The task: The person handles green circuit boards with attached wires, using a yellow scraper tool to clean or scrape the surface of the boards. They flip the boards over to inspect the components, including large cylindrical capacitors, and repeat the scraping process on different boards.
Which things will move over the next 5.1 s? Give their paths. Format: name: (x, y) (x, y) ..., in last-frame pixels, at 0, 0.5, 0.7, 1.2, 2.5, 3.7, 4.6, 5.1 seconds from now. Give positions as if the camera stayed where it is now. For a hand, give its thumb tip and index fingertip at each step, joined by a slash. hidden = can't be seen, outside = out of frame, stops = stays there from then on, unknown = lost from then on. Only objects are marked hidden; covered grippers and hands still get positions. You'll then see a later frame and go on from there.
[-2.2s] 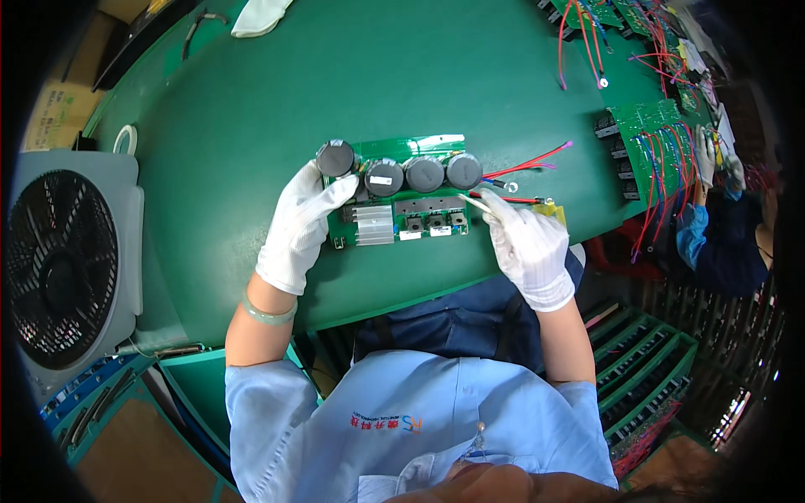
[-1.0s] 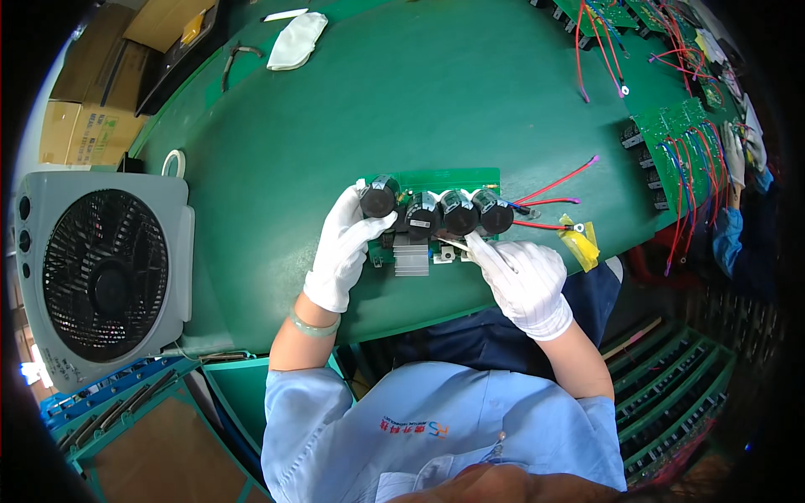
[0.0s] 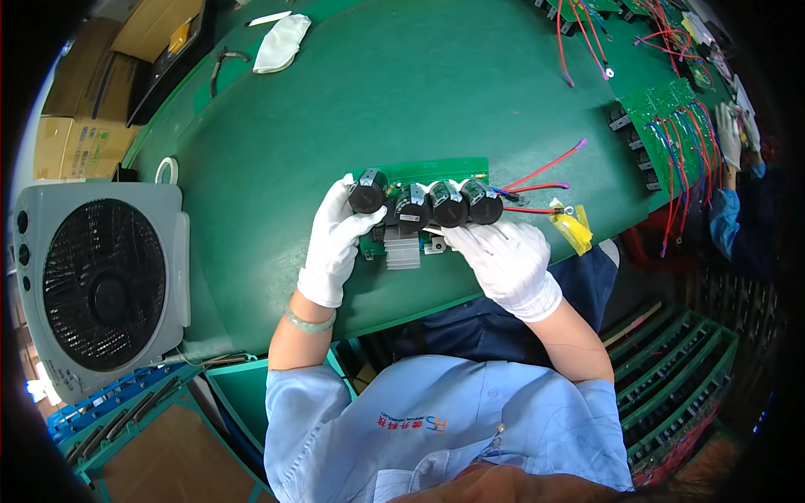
green circuit board with capacitors and wires: (424, 209) (429, 209) (429, 209) (430, 210) (427, 201) (394, 190) (395, 172) (394, 172)
scraper blade with taped handle: (435, 231) (459, 227) (456, 228) (446, 230) (472, 264) (516, 279) (504, 284) (513, 275)
left hand: (378, 211)/(366, 177) (389, 212)/(380, 181) (388, 209)/(383, 177) (390, 216)/(382, 182) (387, 189)/(385, 177) (368, 229)/(371, 208) (352, 180)/(343, 160) (353, 178)/(348, 160)
right hand: (474, 254)/(455, 227) (502, 249)/(483, 216) (496, 251)/(476, 217) (484, 258)/(465, 222) (497, 283)/(491, 257) (518, 297)/(531, 283) (506, 300)/(514, 286) (514, 289)/(510, 272)

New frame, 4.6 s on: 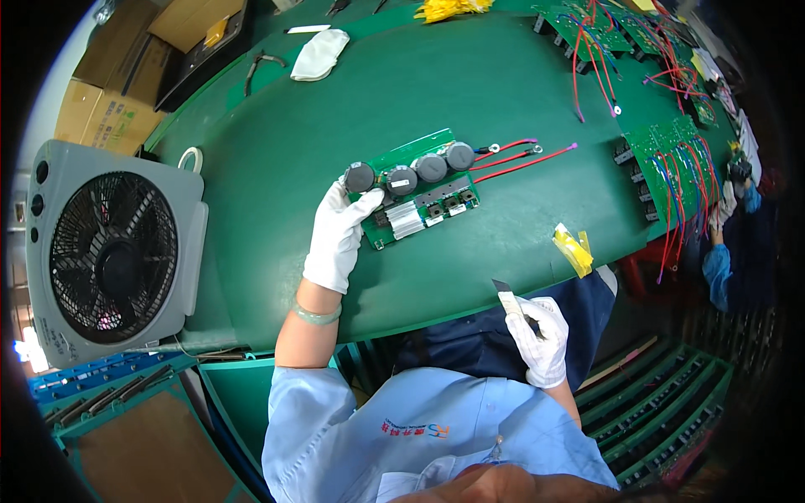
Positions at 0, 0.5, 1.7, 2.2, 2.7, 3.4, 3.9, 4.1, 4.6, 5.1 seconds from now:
green circuit board with capacitors and wires: (415, 189) (415, 189) (461, 229) (464, 236) (458, 236) (461, 230) (464, 228) (481, 246) (472, 221) (471, 225)
scraper blade with taped handle: (508, 301) (517, 293) (564, 277) (561, 256) (540, 247) (546, 228) (552, 224) (575, 243) (558, 251) (540, 261)
left hand: (376, 192)/(367, 173) (377, 190)/(372, 173) (419, 236)/(403, 191) (424, 248)/(410, 209) (415, 248)/(413, 205) (401, 241)/(419, 201) (410, 236)/(420, 196) (406, 247)/(432, 227) (393, 205)/(397, 177) (420, 223)/(434, 203)
right hand: (509, 317)/(518, 303) (518, 306)/(514, 290) (531, 274)/(525, 249) (531, 258)/(525, 239) (519, 255)/(513, 239) (520, 243)/(529, 220) (524, 244)/(524, 236) (541, 247)/(543, 233) (549, 280)/(543, 270) (553, 246)/(540, 210)

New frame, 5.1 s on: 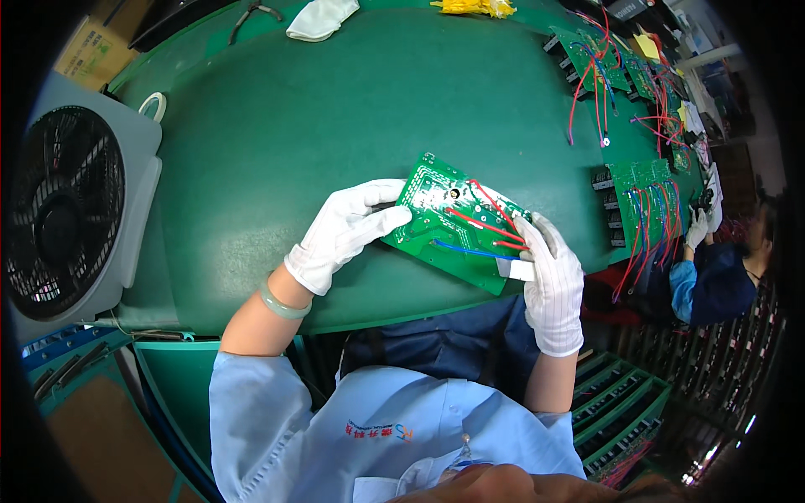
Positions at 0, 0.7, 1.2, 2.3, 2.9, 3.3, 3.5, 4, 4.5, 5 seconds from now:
green circuit board with capacitors and wires: (458, 224) (462, 232) (463, 233) (587, 213) (599, 222) stops
scraper blade with taped handle: (517, 269) (504, 307) (501, 317) (624, 276) (602, 326) (586, 355) (575, 351) (544, 321) (547, 328) (549, 332)
left hand: (406, 213)/(421, 194) (398, 229)/(411, 205) (399, 227)/(414, 201) (396, 213)/(407, 205) (437, 182)/(441, 152) (506, 162)/(525, 139) (479, 259)/(513, 220) (393, 321)/(438, 315) (517, 104)/(530, 73) (550, 42)/(581, 33)
right hand: (531, 257)/(526, 221) (500, 297)/(509, 263) (483, 306)/(512, 261) (614, 258)/(606, 251) (607, 260)/(613, 242) (591, 340)/(601, 327) (577, 335)/(586, 328) (548, 309)/(561, 298) (554, 336)/(555, 325) (548, 321)/(539, 310)

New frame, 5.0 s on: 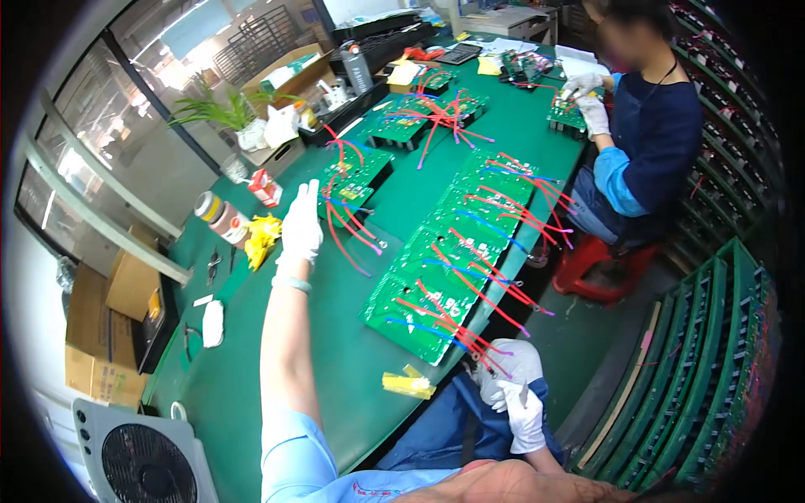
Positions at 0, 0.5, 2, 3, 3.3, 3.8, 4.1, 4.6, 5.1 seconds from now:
green circuit board with capacitors and wires: (342, 201) (335, 214) (304, 415) (282, 439) (289, 437) (292, 437) (294, 437) (299, 438) (292, 438)
scraper blade with taped handle: (523, 395) (514, 394) hidden hidden (332, 424) (336, 425) (337, 421) hidden hidden
strip of yellow tape: hidden hidden (308, 395) (292, 426) (299, 426) (299, 427) (312, 422) (286, 429) (422, 374)
left hand: (311, 214)/(315, 182) (319, 230)/(313, 223) (290, 417)/(297, 413) (271, 424)/(273, 415) (276, 423)/(280, 413) (283, 429)/(287, 413) (284, 428)/(289, 415) (287, 429)/(294, 414) (281, 427)/(287, 414)
right hand: (510, 389)/(499, 386) (500, 390)/(488, 386) (369, 399)/(349, 386) (359, 440)/(357, 395) (344, 433)/(324, 413) (347, 434)/(335, 420) (346, 430)/(334, 416) (320, 431)/(287, 420) (455, 390)/(435, 369)

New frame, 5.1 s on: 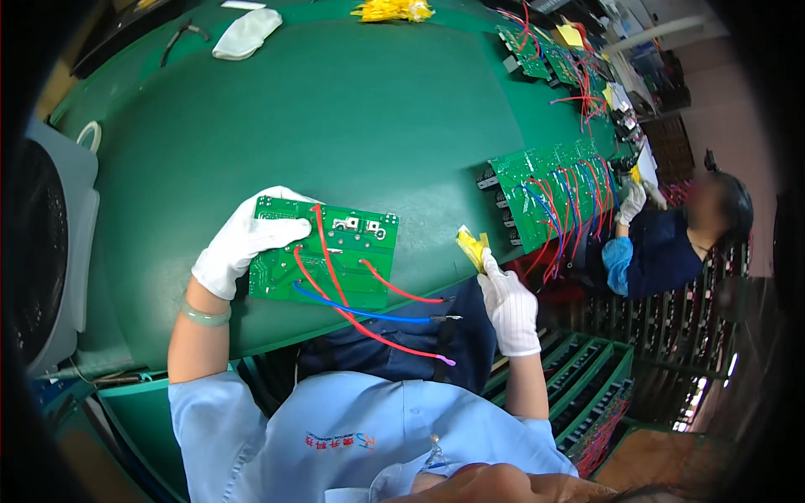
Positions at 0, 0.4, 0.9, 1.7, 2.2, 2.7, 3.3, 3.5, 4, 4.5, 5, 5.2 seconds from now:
scraper blade with taped handle: hidden hidden (402, 242) (420, 224) (438, 205) (396, 218) (333, 239) (327, 242) (388, 251) (443, 259) (484, 252) (461, 232)
left hand: (310, 228)/(317, 210) (307, 231)/(312, 218) (312, 243)/(317, 224) (246, 164)/(323, 222) (255, 165)/(319, 216) (261, 172)/(323, 208) (254, 170)/(327, 205) (252, 172)/(319, 215) (236, 171)/(320, 219) (225, 168)/(323, 221) (219, 171)/(318, 224) (215, 173)/(314, 224)
right hand: (485, 282)/(488, 253) (470, 275)/(492, 230) (414, 257)/(409, 224) (410, 233)/(409, 212) (431, 222)/(432, 201) (364, 250)/(338, 222) (359, 261)/(335, 222) (356, 265)/(334, 229) (362, 270)/(339, 240) (441, 262)/(440, 250) (449, 249)/(452, 233) (434, 232)/(427, 216)

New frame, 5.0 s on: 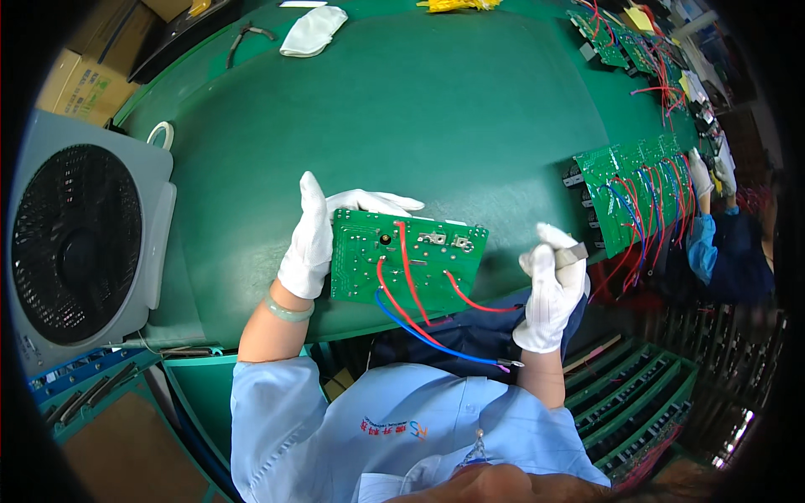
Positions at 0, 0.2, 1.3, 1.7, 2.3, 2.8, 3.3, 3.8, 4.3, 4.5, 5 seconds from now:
green circuit board with capacitors and wires: (407, 262) (407, 263) (419, 285) (411, 278) (403, 233) (408, 236) (411, 237) (417, 244) (414, 247) stops
scraper blade with taped handle: (567, 255) (547, 231) (512, 232) (512, 233) (551, 221) (656, 268) (458, 190) (489, 208) (482, 215) (479, 217) (443, 209)
left hand: (300, 168)/(403, 219) (296, 169)/(399, 218) (362, 263)/(394, 263) (344, 224)/(383, 230) (375, 202)/(369, 162) (378, 214)/(390, 183) (384, 215)/(396, 167) (393, 219)/(407, 184) (398, 219)/(405, 183) (396, 216)/(404, 177) (388, 218)/(401, 174)
right hand: (533, 249)/(537, 233) (520, 230)/(513, 213) (490, 241)/(487, 225) (491, 240)/(488, 223) (521, 231)/(512, 215) (623, 237)/(584, 200) (433, 227)/(426, 199) (488, 219)/(476, 197) (524, 210)/(537, 173) (474, 236)/(483, 195) (465, 222)/(451, 190)

